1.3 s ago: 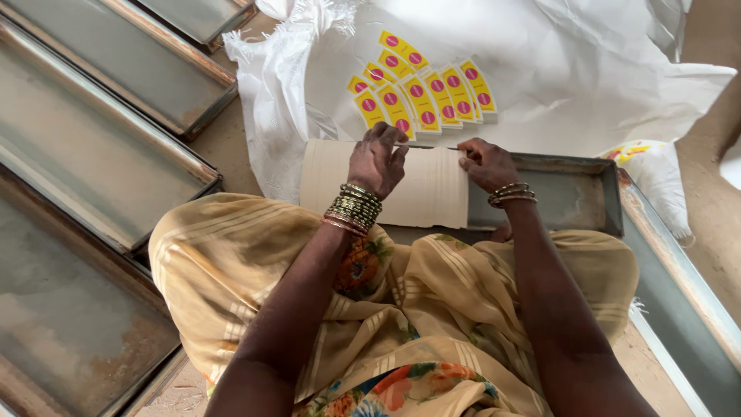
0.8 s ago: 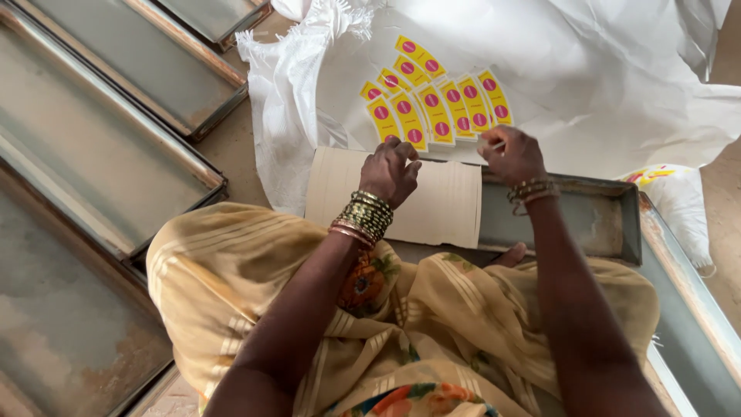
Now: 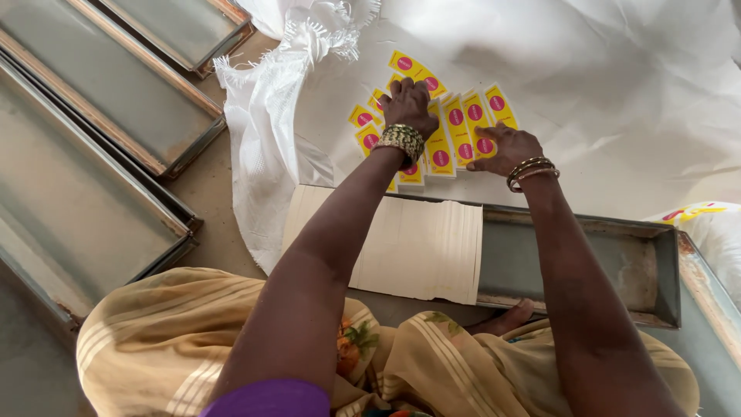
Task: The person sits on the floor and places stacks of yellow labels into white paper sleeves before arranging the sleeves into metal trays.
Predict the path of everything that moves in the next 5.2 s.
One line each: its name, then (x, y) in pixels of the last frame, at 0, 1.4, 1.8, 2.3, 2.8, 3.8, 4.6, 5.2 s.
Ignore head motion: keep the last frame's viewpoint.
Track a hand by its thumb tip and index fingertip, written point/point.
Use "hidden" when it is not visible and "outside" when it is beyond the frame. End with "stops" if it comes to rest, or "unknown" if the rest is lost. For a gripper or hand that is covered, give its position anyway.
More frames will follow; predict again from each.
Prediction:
stack of yellow labels with pink circles: (474, 125) hidden (494, 112) (392, 237) (369, 213) (410, 225) (422, 236) (417, 241)
left hand: (431, 116)/(424, 99) (480, 101)/(469, 94) (499, 92)/(491, 76) (385, 193)/(389, 182) (380, 191)/(385, 174) (415, 208)/(406, 186) (396, 208)/(400, 182) (398, 218)/(390, 208)
right hand: (468, 170)/(480, 129) (480, 151)/(493, 136) (480, 147)/(496, 138) (457, 142)/(426, 154) (391, 231)/(411, 195) (416, 217)/(422, 193) (435, 231)/(441, 210) (433, 221)/(443, 210)

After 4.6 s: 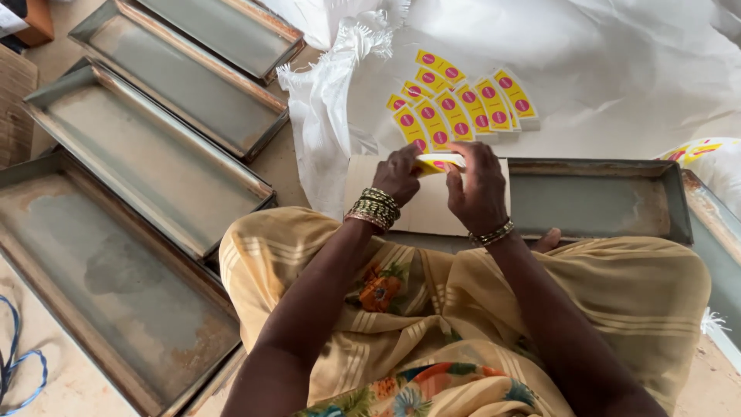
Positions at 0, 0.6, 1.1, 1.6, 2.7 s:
stack of yellow labels with pink circles: (439, 163) (436, 172) (426, 181) (440, 179) (546, 193)
left hand: (416, 170)/(418, 148) (419, 174)/(411, 167) (422, 176)/(418, 157) (426, 180)/(415, 170) (417, 156)/(409, 143)
right hand: (449, 165)/(453, 144) (449, 175)/(456, 164) (442, 182)/(442, 168) (454, 183)/(458, 173) (550, 182)/(560, 182)

